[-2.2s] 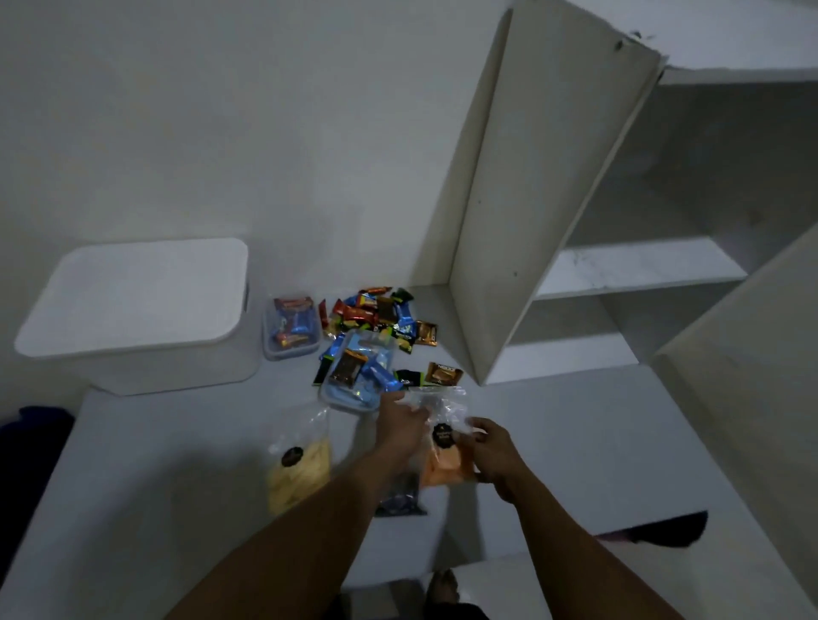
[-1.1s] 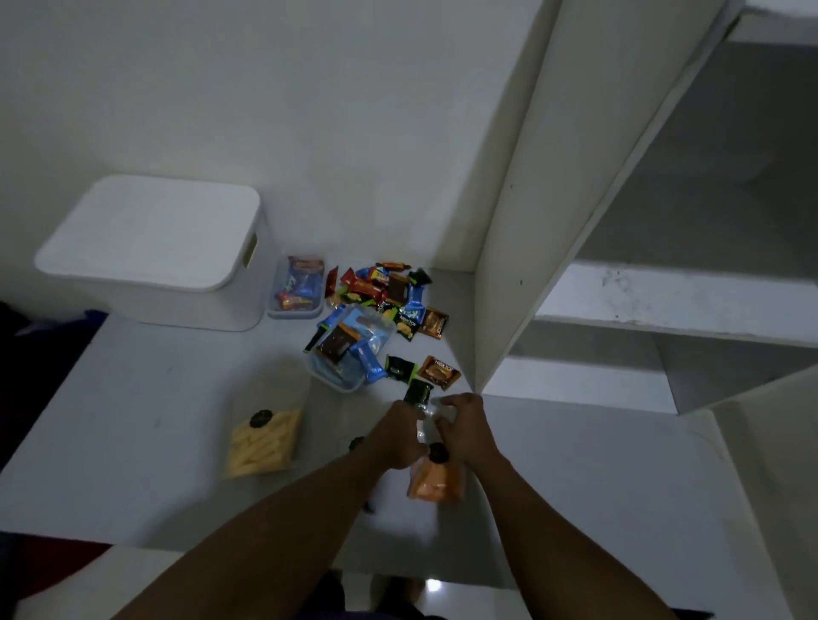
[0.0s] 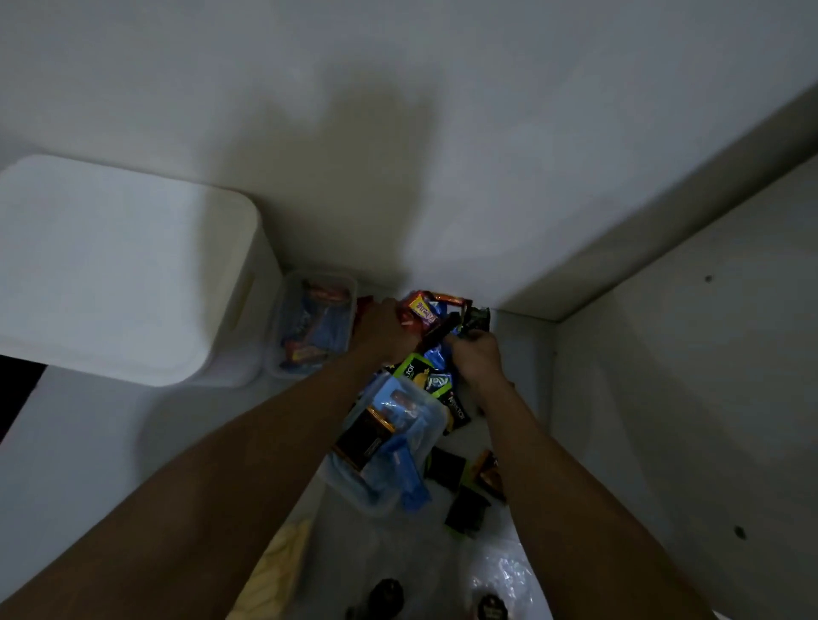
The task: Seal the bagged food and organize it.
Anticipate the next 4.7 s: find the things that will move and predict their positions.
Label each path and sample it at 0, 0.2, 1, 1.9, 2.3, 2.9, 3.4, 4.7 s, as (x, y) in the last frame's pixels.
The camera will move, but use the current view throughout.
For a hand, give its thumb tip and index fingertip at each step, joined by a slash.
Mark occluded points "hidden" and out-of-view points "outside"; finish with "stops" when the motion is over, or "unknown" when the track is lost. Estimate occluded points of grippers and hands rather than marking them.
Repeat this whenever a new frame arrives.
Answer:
clear bag of golden nuggets: hidden hidden hidden (441, 359) (471, 323) (481, 448) (340, 608) outside
pile of colorful wrapped candies: (431, 327) (428, 325) (426, 329) (420, 331) (424, 336) (426, 352) stops
left hand: (423, 336)/(413, 339) (416, 320)/(409, 331) (398, 362)/(400, 325) (415, 368)/(391, 300) (424, 355)/(408, 325) (456, 349)/(465, 334) (316, 483)/(360, 459) unknown
right hand: (441, 342)/(443, 338) (436, 345)/(445, 333) (449, 354)/(469, 340) (464, 328)/(508, 304) (494, 321)/(549, 295) (547, 390)/(552, 376) (367, 557)/(398, 531) unknown

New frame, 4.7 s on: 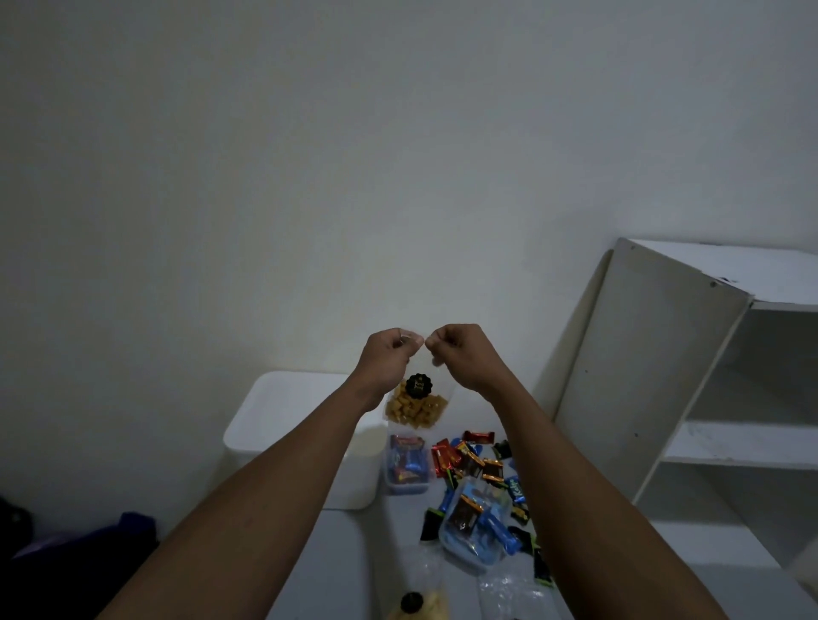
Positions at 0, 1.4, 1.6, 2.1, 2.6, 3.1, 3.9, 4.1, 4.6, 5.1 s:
clear bag of golden nuggets: (417, 392) (402, 466) (417, 486) (404, 498) (401, 519) (410, 539) outside outside outside outside
left hand: (417, 335)/(424, 341) (414, 396)/(405, 397) (415, 437)/(412, 439) (410, 483)/(409, 461) (412, 491)/(416, 475) (412, 479)/(415, 494) (475, 611)/(453, 584) outside/(469, 609) outside/(455, 616) (384, 492)/(372, 468)
right hand: (430, 336)/(428, 350) (428, 420)/(421, 427) (424, 443)/(417, 452) (421, 486)/(412, 472) (426, 485)/(419, 487) (433, 496)/(424, 505) outside outside outside (428, 493)/(435, 473)

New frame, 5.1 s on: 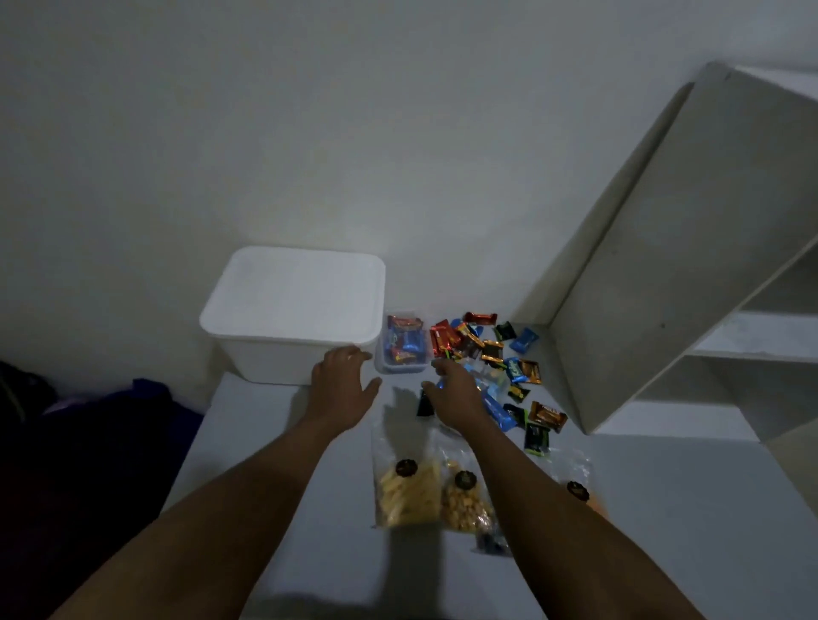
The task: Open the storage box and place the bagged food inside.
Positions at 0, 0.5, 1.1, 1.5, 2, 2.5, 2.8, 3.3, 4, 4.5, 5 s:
clear bag of yellow sticks: (408, 483) (408, 483) (408, 483) (408, 483) (408, 483) (408, 483) (408, 483) (408, 483) (408, 483) (417, 483) (417, 468)
clear bag of dark snacks: (495, 541) (495, 541) (495, 541) (495, 541) (495, 541) (495, 541) (495, 541) (495, 541) (495, 541) (496, 502) (510, 512)
white storage box lid: (297, 294) (302, 294) (308, 275) (298, 277) (300, 284) (293, 262) (281, 304) (269, 445) (272, 466) (285, 460) (285, 460)
left hand: (379, 380)/(366, 356) (367, 351)/(348, 316) (356, 299)/(336, 284) (356, 308)/(335, 291) (262, 311)/(221, 294) (255, 319)/(205, 280) (243, 360)/(156, 306) (222, 505)/(166, 436) (265, 492)/(249, 445) (431, 478)/(410, 456) (448, 487)/(413, 462)
right hand: (426, 382)/(434, 362) (356, 368)/(374, 321) (348, 356)/(369, 324) (387, 317)/(391, 300) (323, 295)/(364, 285) (320, 309)/(372, 268) (313, 352)/(373, 316) (316, 488)/(361, 455) (366, 488)/(367, 476) (496, 479)/(498, 467) (506, 490)/(525, 499)

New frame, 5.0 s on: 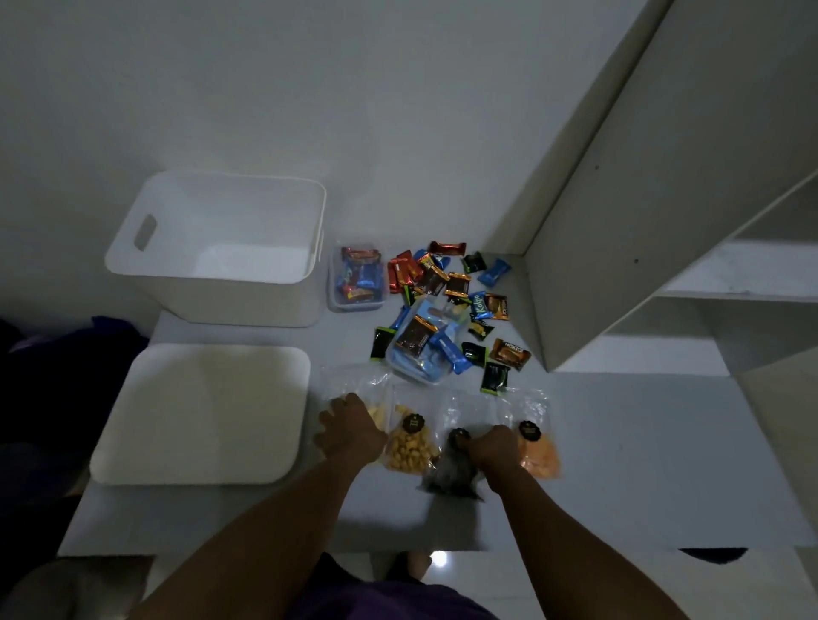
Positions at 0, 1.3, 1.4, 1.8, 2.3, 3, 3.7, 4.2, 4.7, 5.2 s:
clear bag of orange snacks: (534, 438) (534, 438) (534, 438) (534, 438) (534, 438) (534, 438) (534, 438) (522, 438) (520, 441) (479, 334)
clear bag of golden nuggets: (412, 436) (412, 436) (412, 436) (412, 436) (412, 436) (412, 436) (412, 436) (426, 442) (421, 442) (378, 369)
clear bag of yellow sticks: (364, 410) (263, 239) (244, 212) (275, 228) (303, 248) (310, 246) (296, 250) stops
clear bag of dark snacks: (455, 454) (293, 191) (259, 177) (267, 214) (285, 216) (294, 224) hidden hidden hidden hidden
left hand: (391, 432)/(357, 407) (242, 216)/(233, 207) (228, 193)/(219, 186) (270, 233)/(258, 221) (294, 272)/(291, 239) (281, 243)/(303, 224) (368, 249)/(366, 237) (447, 428)/(416, 408) (432, 459)/(409, 425) (373, 352)/(351, 344)
right hand: (454, 432)/(474, 439) (328, 185)/(328, 176) (307, 165)/(298, 165) (282, 214)/(276, 221) (295, 222)/(278, 228) (298, 244)/(304, 231) (407, 285)/(413, 265) (530, 418)/(550, 412) (520, 433)/(538, 436) (473, 337)/(489, 335)

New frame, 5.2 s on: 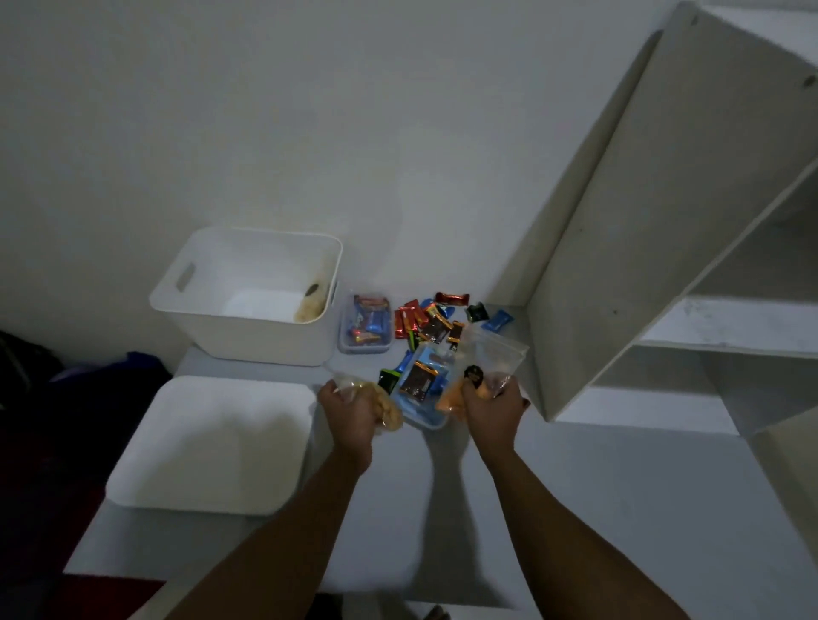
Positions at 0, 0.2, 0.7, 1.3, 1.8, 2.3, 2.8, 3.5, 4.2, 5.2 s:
clear bag of orange snacks: (473, 377) (414, 335) (287, 253) (301, 308) (298, 310) (299, 317) (311, 314) hidden hidden hidden
clear bag of golden nuggets: (376, 404) (338, 353) (253, 243) (273, 303) (282, 308) (288, 316) (286, 312) (310, 312) stops
clear container of red and blue packets: (367, 321) (367, 321) (367, 321) (367, 321) (367, 321) hidden hidden hidden (373, 312) (384, 314)
clear container of light blue packets: (424, 387) (424, 387) (424, 387) (424, 387) (424, 387) (424, 387) (424, 387) (424, 387) (428, 368) (443, 348)
left hand: (372, 389)/(354, 381) (323, 329)/(322, 333) (267, 230)/(271, 241) (294, 288)/(295, 301) (301, 291)/(303, 307) (306, 308)/(311, 315) (300, 289)/(307, 293) (399, 281)/(393, 264) (391, 331)/(354, 325) (381, 324)/(357, 324)
right hand: (465, 379)/(481, 378) (407, 333)/(432, 321) (304, 243)/(299, 249) (294, 291)/(304, 298) (295, 289)/(309, 281) (307, 295)/(316, 290) (324, 288)/(320, 278) (451, 327)/(445, 329) (452, 345)/(451, 348) (447, 339)/(463, 325)

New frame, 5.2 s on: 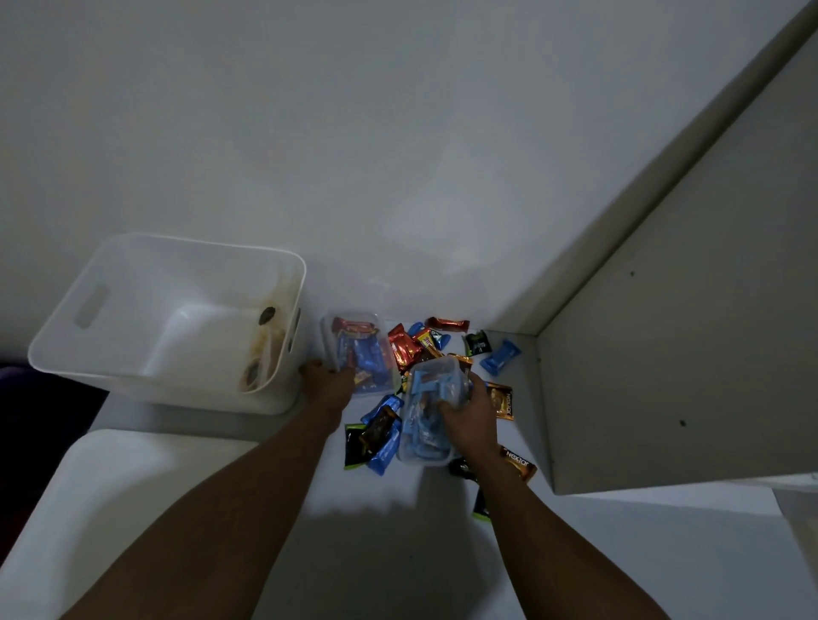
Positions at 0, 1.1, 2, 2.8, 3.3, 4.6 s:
clear container of red and blue packets: (360, 352) (313, 541) (292, 599) (336, 542) (329, 369) (158, 356)
clear container of light blue packets: (432, 410) (410, 485) (287, 584) (332, 525) (329, 338) (153, 339)
left hand: (356, 368)/(326, 364) (278, 564)/(283, 535) (266, 586)/(269, 552) (323, 519)/(315, 463) (309, 361)/(286, 293) (172, 345)/(156, 301)
right hand: (438, 397)/(459, 376) (440, 476)/(468, 458) (332, 547)/(330, 551) (357, 516)/(401, 466) (353, 341)/(401, 297) (141, 372)/(206, 310)

